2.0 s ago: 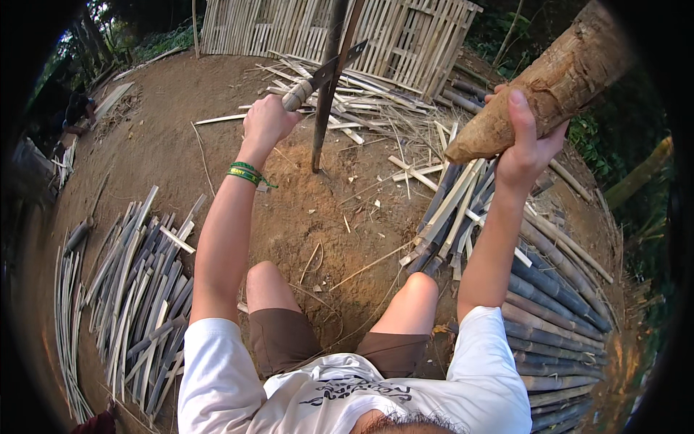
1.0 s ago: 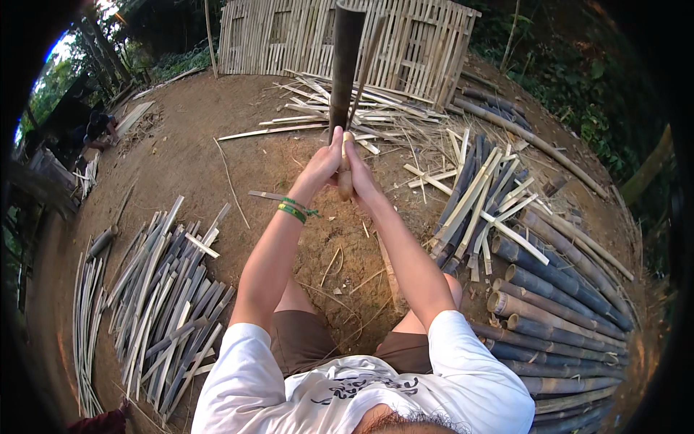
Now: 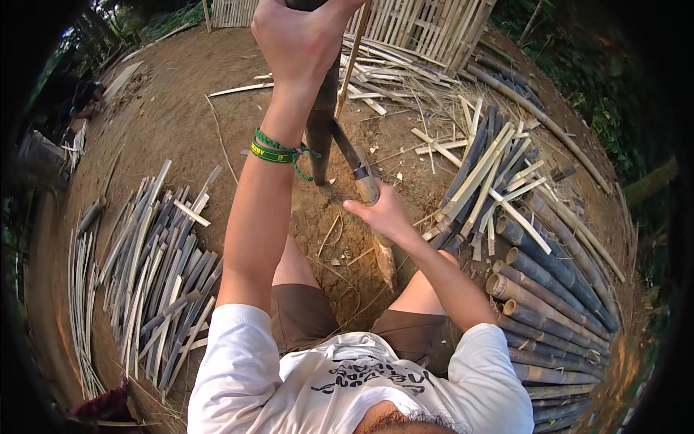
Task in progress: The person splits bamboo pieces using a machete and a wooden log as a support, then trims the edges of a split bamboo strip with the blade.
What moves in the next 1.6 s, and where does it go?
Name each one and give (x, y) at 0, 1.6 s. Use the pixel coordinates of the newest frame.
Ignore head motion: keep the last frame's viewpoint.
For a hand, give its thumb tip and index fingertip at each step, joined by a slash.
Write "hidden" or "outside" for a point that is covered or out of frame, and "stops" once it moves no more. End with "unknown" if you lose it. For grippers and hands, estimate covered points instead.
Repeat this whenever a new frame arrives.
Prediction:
machete with wooden handle: (354, 161) (325, 193)
dark half-round bamboo piece: (322, 98) (241, 98)
thin bamboo strip: (352, 60) (413, 168)
left hand: outside (166, 9)/(178, 34)
right hand: (353, 206)/(363, 194) (329, 226)/(335, 225)

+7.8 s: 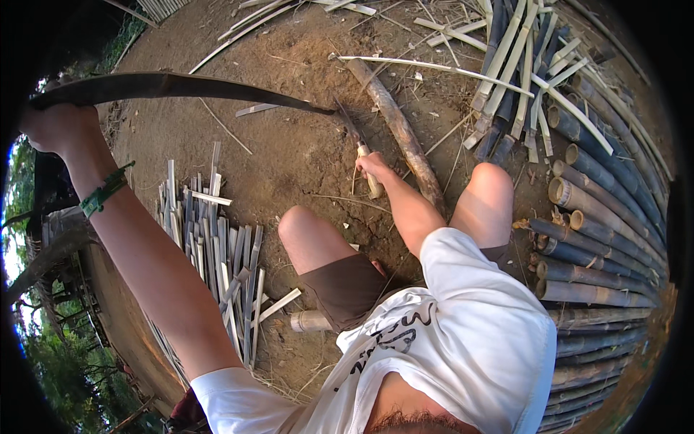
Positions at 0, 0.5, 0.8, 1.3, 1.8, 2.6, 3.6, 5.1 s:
machete with wooden handle: (356, 136) (299, 139) (283, 152) (320, 134) (302, 134) (344, 141) (282, 186) (303, 165)
dark half-round bamboo piece: (184, 86) (147, 137) (145, 167) (143, 165) (150, 175) (135, 169) (161, 375) (188, 340)
right hand: (355, 165)/(359, 168) (320, 179)/(334, 179) (322, 189)/(331, 183) (329, 166)/(337, 166) (320, 165)/(328, 162) (351, 171)/(356, 172) (341, 255)/(357, 246) (340, 216)/(353, 213)

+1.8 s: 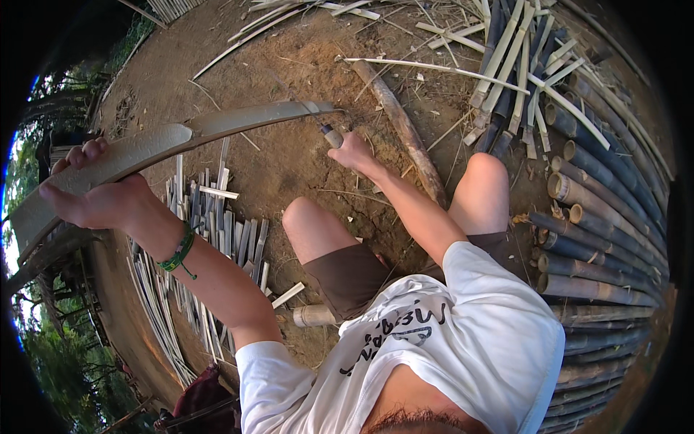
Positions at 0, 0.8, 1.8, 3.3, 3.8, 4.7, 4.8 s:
machete with wooden handle: (321, 125) (360, 135) (308, 153) (324, 146) (363, 151) (360, 123) (356, 126)
dark half-round bamboo piece: (179, 136) (168, 125) (171, 280) (210, 253) (158, 201) (253, 90) (253, 100)
left hand: (46, 194)/(67, 164) (50, 156)/(74, 135) (137, 350)/(41, 217) (138, 312)/(62, 229) (58, 239)/(59, 226) (261, 103)/(232, 81) (269, 110)/(233, 88)
right hand: (336, 156)/(344, 154) (366, 165)/(370, 167) (357, 225)/(373, 218) (355, 198)/(368, 197) (379, 200)/(387, 203) (401, 265)/(410, 257) (396, 263)/(406, 254)

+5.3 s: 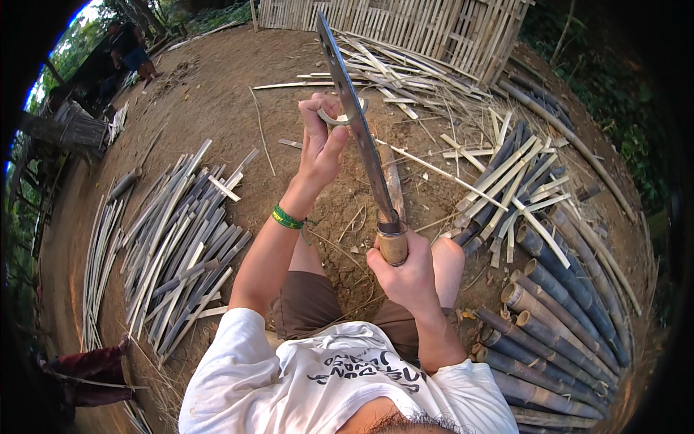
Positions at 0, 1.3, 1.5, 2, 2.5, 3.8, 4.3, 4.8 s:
machete with wooden handle: (371, 163) (368, 170) (369, 170) (380, 167) (384, 164) (404, 172) (387, 174) (390, 137)
dark half-round bamboo piece: (339, 119) (336, 129) (337, 130) (343, 128) (350, 124) (370, 124) (362, 123) (368, 97)
left hand: (347, 127)/(327, 111) (349, 140)/(328, 121) (352, 140)/(330, 121) (356, 139)/(336, 119) (365, 134)/(343, 116) unknown
right hand: (372, 251)/(378, 245) (374, 259)/(379, 250) (375, 259)/(381, 251) (376, 260)/(385, 258) (383, 253)/(391, 249) (393, 259)/(400, 258) (384, 241)/(392, 245) (383, 194)/(392, 202)

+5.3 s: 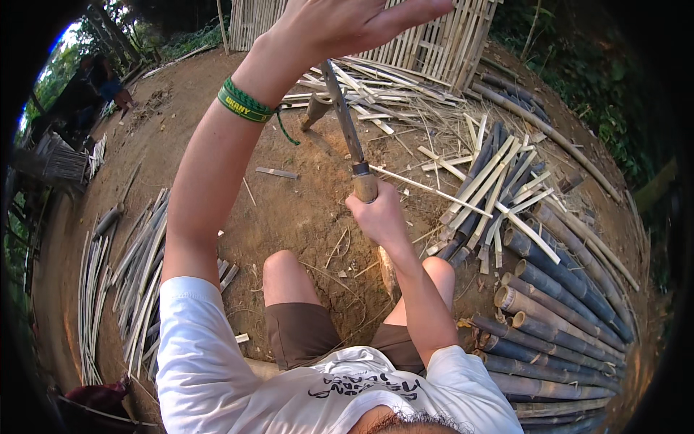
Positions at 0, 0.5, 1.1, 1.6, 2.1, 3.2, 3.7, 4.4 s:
machete with wooden handle: (351, 139) (332, 130) (278, 111) (285, 100) (265, 91) (299, 86) (297, 78) (280, 79)
wooden log: (385, 252) (385, 252) (385, 252) (382, 222) (367, 219) (409, 141) (557, 123) (394, 119)
dark half-round bamboo piece: (317, 109) (305, 106) (300, 92) (313, 94) (295, 90) (338, 98) (335, 76) (329, 73)
left hand: (449, 5)/outside (354, 28)/(354, 10) (285, 163)/(276, 157) (265, 142)/(252, 135) (246, 134)/(230, 135) (256, 128)/(253, 109) (263, 118)/(258, 102) (244, 122)/(238, 121)
right hand: (353, 198)/(361, 203) (338, 184)/(348, 190) (300, 128)/(270, 150) (376, 286)/(403, 269) (361, 261)/(380, 256) (396, 243)/(417, 217) (474, 157)/(489, 120) (392, 196)/(400, 172)

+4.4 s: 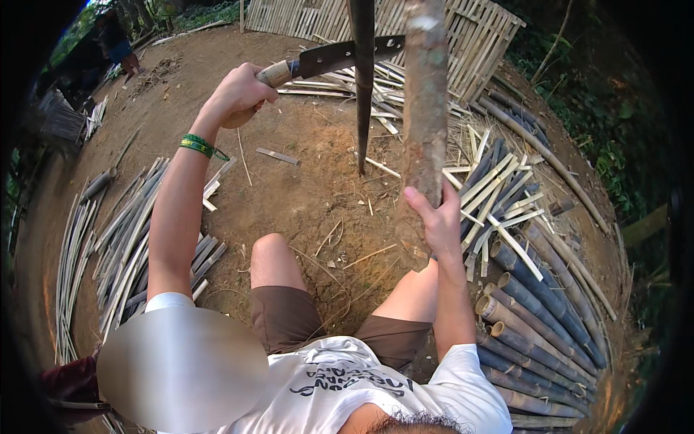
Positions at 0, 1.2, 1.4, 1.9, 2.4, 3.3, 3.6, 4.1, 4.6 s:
machete with wooden handle: (314, 62) (377, 66) (368, 86) (365, 94) (370, 93) (367, 147) (378, 156) (348, 188) (341, 198)
wooden log: (425, 119) (597, 155) (443, 153) (456, 137) (435, 149) (337, 216) stops
dark half-round bamboo piece: (363, 65) (407, 89) (398, 91) (403, 87) (404, 92) (393, 73) (388, 78) (333, 110) (315, 119)
left hand: (272, 96)/(265, 95) (338, 96)/(330, 83) (329, 106)/(319, 98) (334, 117)/(325, 104) (340, 117)/(334, 106) (353, 122)/(372, 152) (335, 92)/(328, 95) (353, 4)/(352, 16) outside/(305, 11)
right hand: (410, 190)/(418, 170) (627, 156)/(623, 128) (436, 193)/(441, 188) (440, 193)/(445, 182) (419, 180)/(435, 171) (367, 146)/(359, 155) (370, 179)/(373, 182) (353, 220)/(355, 218) (342, 238)/(351, 233)

